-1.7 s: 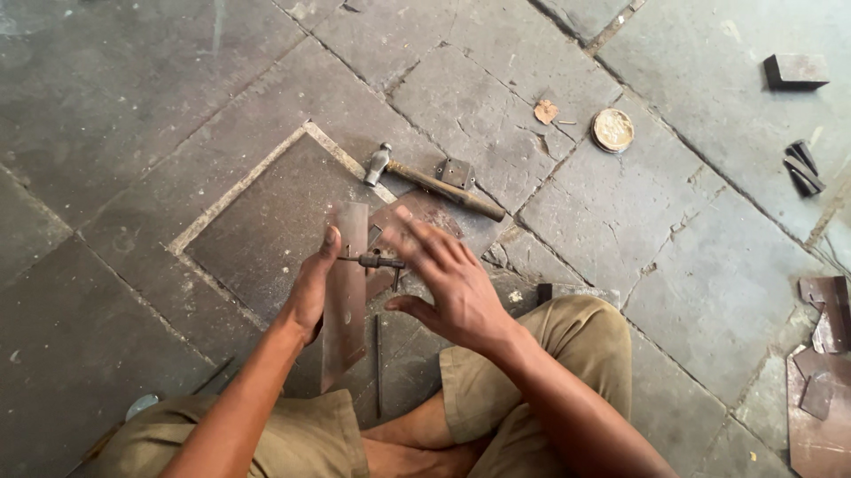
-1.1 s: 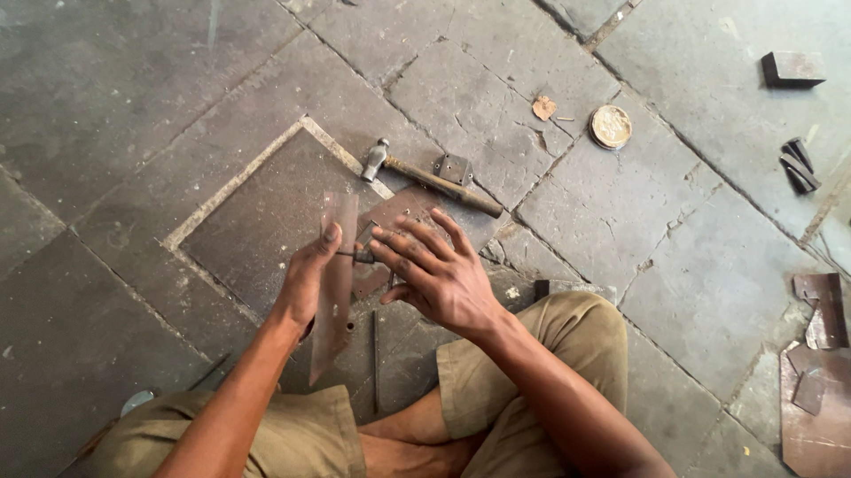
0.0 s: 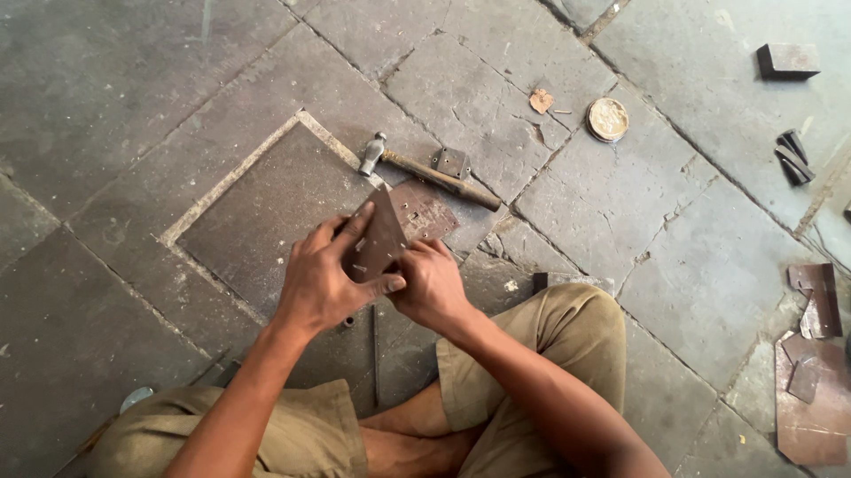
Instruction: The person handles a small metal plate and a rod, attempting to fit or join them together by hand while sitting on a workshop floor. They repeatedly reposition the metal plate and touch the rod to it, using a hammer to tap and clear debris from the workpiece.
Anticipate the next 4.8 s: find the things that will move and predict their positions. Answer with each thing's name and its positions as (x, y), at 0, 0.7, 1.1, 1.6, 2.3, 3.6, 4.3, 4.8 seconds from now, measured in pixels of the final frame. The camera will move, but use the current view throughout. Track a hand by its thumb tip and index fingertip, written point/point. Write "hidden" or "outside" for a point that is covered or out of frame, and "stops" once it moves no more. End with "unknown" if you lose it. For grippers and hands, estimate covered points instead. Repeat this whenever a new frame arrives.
rusty rectangular metal plate with holes: (362, 252) (359, 251) (362, 252) (364, 253) (368, 254) (363, 260) (357, 256) (313, 264)
T-handle tap wrench rod: hidden hidden hidden (404, 284) (407, 280) (402, 288) (402, 279) (413, 241)
left hand: (400, 293)/(365, 206) (398, 294)/(360, 217) (399, 300)/(364, 220) (401, 297)/(368, 217) (401, 314)/(378, 219) (393, 328)/(380, 218) (394, 308)/(365, 211) (302, 215)/(327, 217)
right hand: (388, 285)/(388, 273) (383, 297)/(395, 274) (383, 296)/(386, 272) (384, 295)/(384, 279) (383, 291)/(378, 269) (383, 300)/(381, 274) (389, 294)/(398, 269) (406, 254)/(409, 241)

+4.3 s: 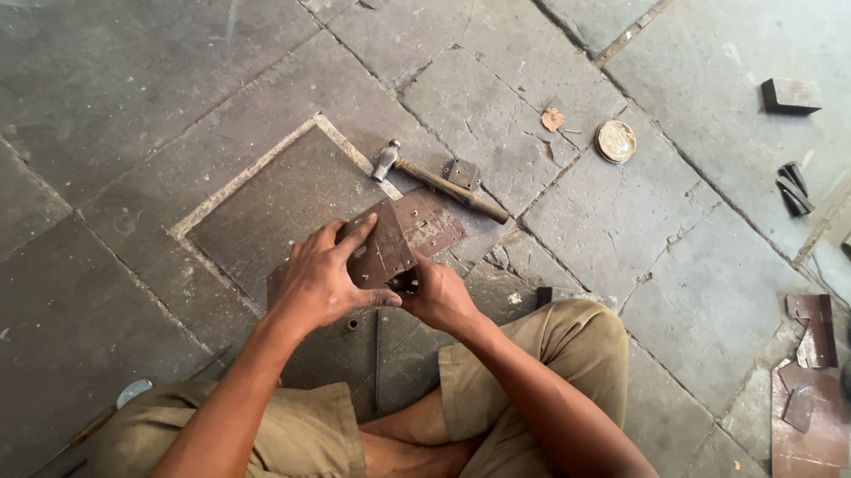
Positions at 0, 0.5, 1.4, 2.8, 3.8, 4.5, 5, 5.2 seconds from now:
rusty rectangular metal plate with holes: (362, 256) (318, 263) (340, 271) (332, 266) (343, 259) (373, 265) (341, 289) (339, 283)
T-handle tap wrench rod: (404, 281) (417, 244) (378, 255) (369, 249) (381, 248) (423, 281) (411, 261) (409, 249)
left hand: (396, 309)/(371, 212) (310, 214)/(333, 217) (355, 241)/(349, 246) (349, 234)/(335, 229) (359, 224)/(340, 216) (387, 261)/(368, 258) (333, 287)/(379, 253) (338, 290)/(370, 252)
right hand: (390, 296)/(400, 272) (410, 256)/(413, 244) (389, 270)/(383, 248) (377, 274)/(375, 260) (374, 249)/(378, 236) (412, 285)/(408, 256) (445, 289)/(453, 228) (444, 260)/(452, 210)

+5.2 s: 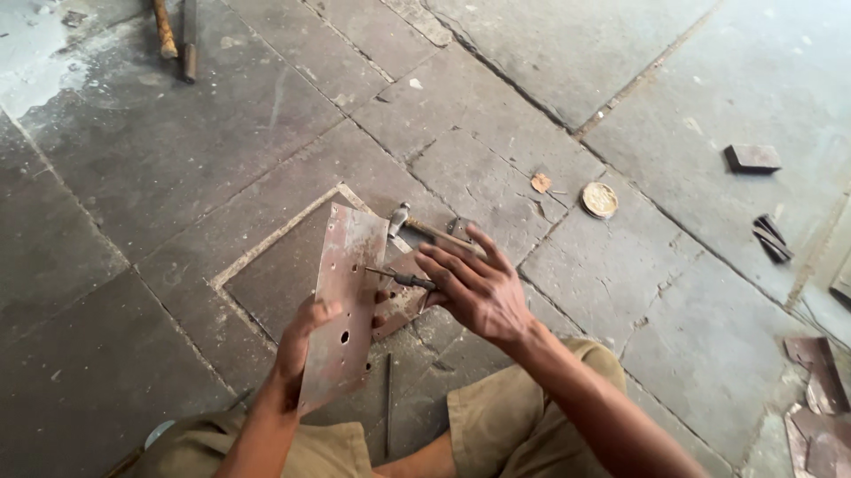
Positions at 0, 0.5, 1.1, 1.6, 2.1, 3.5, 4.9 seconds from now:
rusty rectangular metal plate with holes: (344, 305) (348, 299) (362, 299) (368, 300) (365, 304) (354, 297) (351, 301)
T-handle tap wrench rod: (404, 279) (406, 262) (416, 272) (418, 275) (416, 275) (405, 264) (403, 270)
left hand: (342, 307)/(372, 283) (345, 296)/(369, 279) (371, 305)/(378, 270) (375, 312)/(377, 271) (373, 307)/(379, 269) (357, 300)/(376, 279) (357, 300)/(373, 279)
right hand: (434, 287)/(440, 246) (427, 292)/(436, 249) (438, 257)/(428, 279) (437, 261)/(425, 256) (435, 253)/(411, 263) (434, 293)/(439, 254) (436, 268)/(427, 250)

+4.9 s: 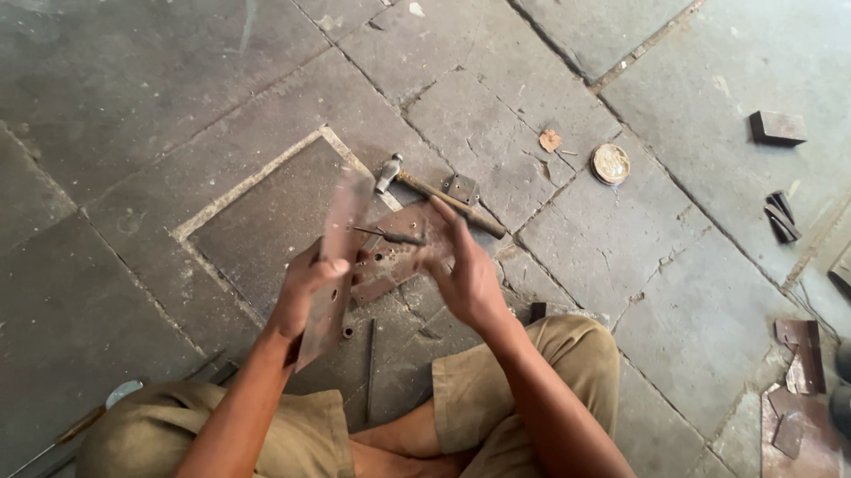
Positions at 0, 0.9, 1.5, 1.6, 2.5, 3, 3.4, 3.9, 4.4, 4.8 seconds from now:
rusty rectangular metal plate with holes: (334, 268) (349, 282) (335, 268) (334, 271) (347, 263) (338, 269) (343, 267) (331, 268) (332, 266) (321, 270)
T-handle tap wrench rod: (395, 238) (412, 245) (396, 242) (395, 249) (404, 242) (397, 237) (402, 239) (387, 232) stops
left hand: (341, 269)/(360, 243) (366, 279)/(365, 231) (340, 265)/(365, 243) (329, 263)/(362, 248) (357, 283)/(359, 231) (353, 274)/(362, 235) (359, 277)/(367, 239) (348, 274)/(350, 230) (347, 273)/(355, 239) (328, 274)/(345, 248)
right hand: (433, 239)/(424, 215) (435, 225)/(419, 226) (415, 261)/(431, 205) (410, 281)/(405, 223) (434, 235)/(427, 222) (432, 246)/(439, 205) (430, 243)/(432, 218) (411, 251)/(431, 225) (424, 263)/(432, 230) (421, 249)/(435, 225)

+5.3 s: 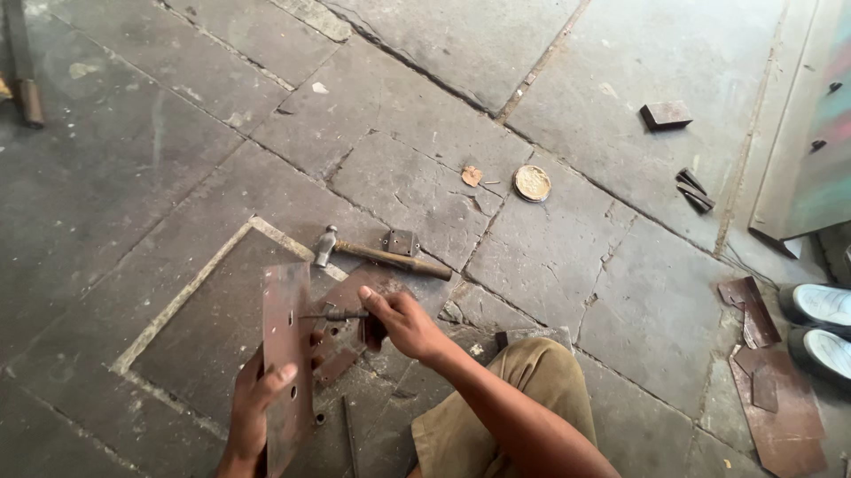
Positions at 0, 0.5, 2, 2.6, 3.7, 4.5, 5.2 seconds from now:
rusty rectangular metal plate with holes: (287, 365) (287, 370) (275, 359) (268, 355) (283, 361) (335, 366) (332, 355)
left hand: (284, 367)/(296, 329) (296, 384)/(292, 330) (271, 369)/(297, 334) (265, 367)/(296, 335) (284, 374)/(302, 326) (342, 419)/(316, 338) (341, 407)/(305, 322)
right hand: (360, 293)/(363, 331) (360, 293)/(354, 327) (343, 347)/(355, 301) (351, 344)/(356, 305) (354, 330)/(338, 309) (367, 356)/(351, 345) (352, 354)/(339, 340)

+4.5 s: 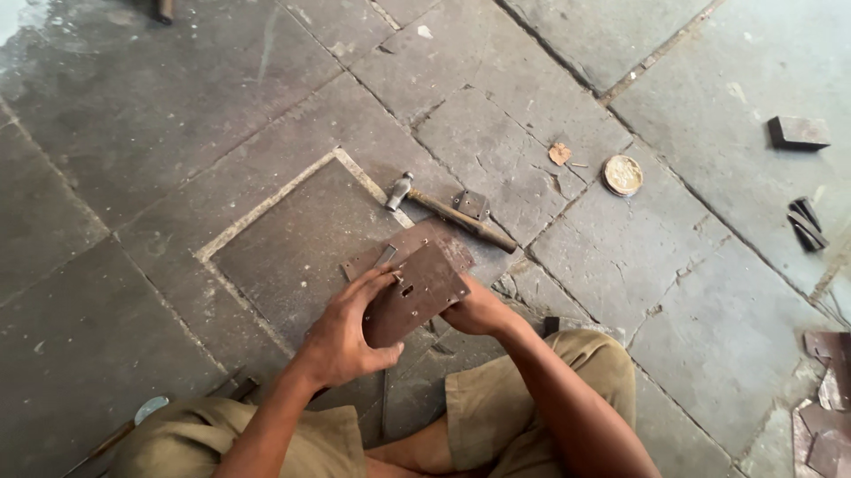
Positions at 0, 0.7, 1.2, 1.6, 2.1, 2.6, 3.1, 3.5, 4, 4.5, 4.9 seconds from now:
left hand: (399, 349)/(391, 271) (400, 339)/(385, 253) (403, 342)/(392, 259) (403, 341)/(390, 255) (404, 343)/(393, 261) (402, 346)/(398, 258) (406, 348)/(404, 259) (407, 346)/(399, 259) (407, 345)/(400, 262) (401, 340)/(391, 253) (403, 340)/(393, 254)
right hand: (427, 304)/(415, 291) (415, 298)/(406, 283) (425, 287)/(422, 266) (425, 302)/(424, 284) (426, 295)/(420, 276) (427, 302)/(417, 282) (423, 295)/(423, 270) stops

